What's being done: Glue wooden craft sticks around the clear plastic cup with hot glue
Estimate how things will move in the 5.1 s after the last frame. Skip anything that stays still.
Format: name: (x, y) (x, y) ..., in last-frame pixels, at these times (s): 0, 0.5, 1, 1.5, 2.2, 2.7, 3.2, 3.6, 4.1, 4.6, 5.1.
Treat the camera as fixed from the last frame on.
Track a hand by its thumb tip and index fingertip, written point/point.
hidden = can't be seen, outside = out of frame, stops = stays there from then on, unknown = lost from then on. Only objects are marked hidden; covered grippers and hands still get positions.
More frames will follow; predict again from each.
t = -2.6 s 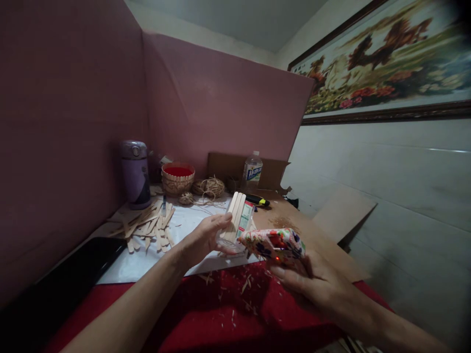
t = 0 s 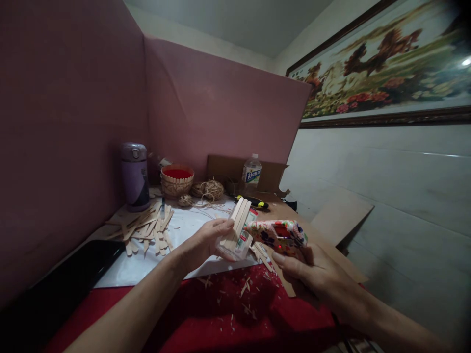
floral hot glue gun: (281, 236) (283, 233) (285, 230) (287, 225) (287, 229) (286, 229) (285, 230) (286, 229) (287, 225) (288, 223) (291, 220)
right hand: (268, 251)/(291, 274) (270, 245)/(297, 273) (271, 241)/(297, 264) (276, 240)/(296, 265) (277, 241)/(300, 269) (277, 242)/(303, 273) (274, 243)/(300, 271) (276, 240)/(299, 267) (276, 235)/(300, 261) (276, 233)/(303, 260) (280, 233)/(301, 258)

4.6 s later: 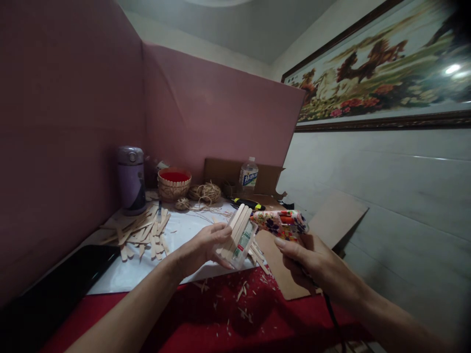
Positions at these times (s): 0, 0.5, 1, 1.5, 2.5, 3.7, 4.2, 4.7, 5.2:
right hand: (272, 236)/(298, 262) (276, 235)/(296, 260) (273, 238)/(296, 263) (271, 237)/(293, 259) (270, 232)/(293, 259) (276, 231)/(279, 240) (278, 232)/(280, 246) (276, 234)/(280, 250) (274, 241)/(287, 260)

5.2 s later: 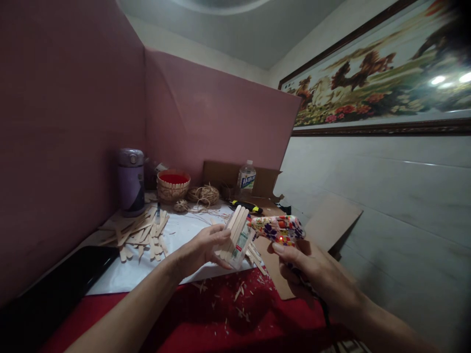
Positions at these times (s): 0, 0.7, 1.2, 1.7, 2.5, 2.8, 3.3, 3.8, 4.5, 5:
clear plastic cup with craft sticks: (235, 239) (235, 238) (234, 239) (228, 228) (214, 212) (215, 213) (213, 215) (219, 223) (231, 231) (231, 232)
floral hot glue gun: (280, 230) (278, 233) (280, 226) (285, 223) (288, 243) stops
wooden craft stick: hidden hidden hidden hidden hidden hidden hidden (243, 217) (240, 228) (238, 229)
left hand: (232, 233)/(241, 231) (231, 232)/(240, 232) (232, 231)/(243, 234) (226, 220)/(235, 223) (213, 209)/(217, 210) (214, 209)/(217, 211) (212, 210)/(217, 209) (219, 217)/(226, 216) (228, 228)/(238, 226) (229, 228)/(237, 226)
right hand: (271, 241)/(283, 260) (270, 245)/(289, 271) (272, 238)/(279, 257) (281, 232)/(283, 232) (243, 235)/(238, 238) (235, 235)/(232, 234) (238, 229)/(238, 231) (245, 211)/(248, 198) (244, 211)/(244, 204) (241, 212)/(242, 206)

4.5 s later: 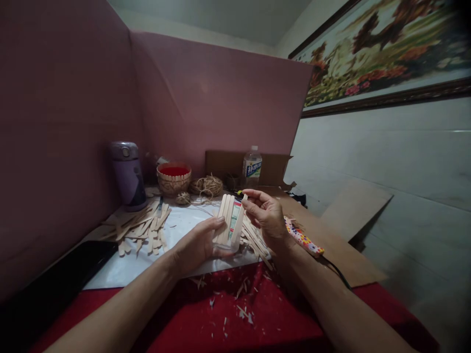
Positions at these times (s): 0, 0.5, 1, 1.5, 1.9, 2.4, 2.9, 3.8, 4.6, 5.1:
wooden craft stick: (238, 220) (237, 221) (238, 223) (238, 225) (236, 222) (232, 216) (232, 215) (230, 213) (228, 216) (229, 220)
left hand: (225, 220)/(238, 217) (226, 220)/(237, 218) (232, 225)/(237, 219) (233, 226)/(238, 220) (230, 221)/(237, 218) (228, 220)/(235, 212) (227, 220)/(230, 213) (225, 218)/(228, 208) (226, 219)/(230, 210) (228, 222)/(228, 209)
right hand: (242, 200)/(243, 193) (239, 202)/(241, 195) (239, 203)/(240, 195) (239, 204)/(240, 197) (239, 203)/(241, 194) (228, 217)/(232, 196) (229, 218)/(233, 192) (232, 216)/(235, 189) (228, 217)/(232, 192) (230, 213)/(234, 196)

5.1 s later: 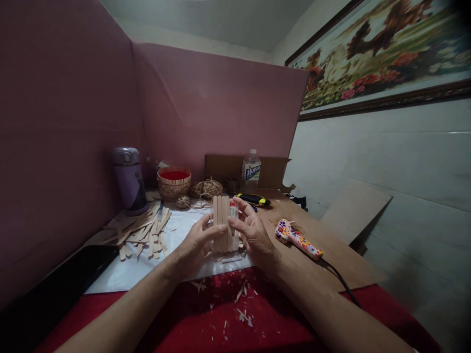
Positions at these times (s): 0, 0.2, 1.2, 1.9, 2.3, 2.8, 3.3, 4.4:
clear plastic cup with craft sticks: (225, 225) (227, 226) (226, 223) (212, 218) (213, 219) (205, 218) (204, 218) (191, 210)
wooden craft stick: (229, 223) (231, 224) (229, 221) (212, 217) (212, 218) (206, 216) (206, 216) (195, 207)
left hand: (228, 225)/(228, 213) (229, 226)/(230, 213) (229, 223)/(231, 214) (204, 202)/(206, 198) (207, 204)/(206, 199) (204, 201)/(200, 198) (206, 202)/(199, 199) (201, 202)/(189, 192)
right hand: (230, 216)/(233, 199) (233, 212)/(234, 198) (242, 201)/(236, 202) (215, 235)/(215, 212) (214, 237)/(214, 212) (218, 228)/(212, 214) (215, 230)/(212, 216) (226, 216)/(224, 210)

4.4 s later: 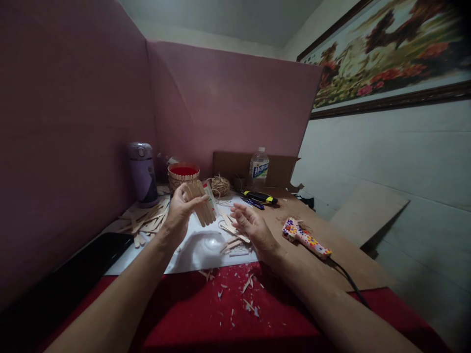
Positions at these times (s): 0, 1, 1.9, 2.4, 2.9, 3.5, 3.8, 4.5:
clear plastic cup with craft sticks: (200, 203) (204, 214) (203, 215) (203, 215) (204, 207) stops
left hand: (210, 196)/(199, 186) (211, 217)/(206, 200) (211, 218)/(205, 202) (211, 218)/(204, 202) (209, 203)/(205, 196) (211, 199)/(209, 199) (212, 201)/(208, 199) (211, 199)/(210, 195)
right hand: (234, 211)/(232, 205) (219, 214)/(209, 200) (219, 216)/(208, 200) (218, 216)/(207, 200) (218, 212)/(219, 196) (214, 215)/(215, 205) stops

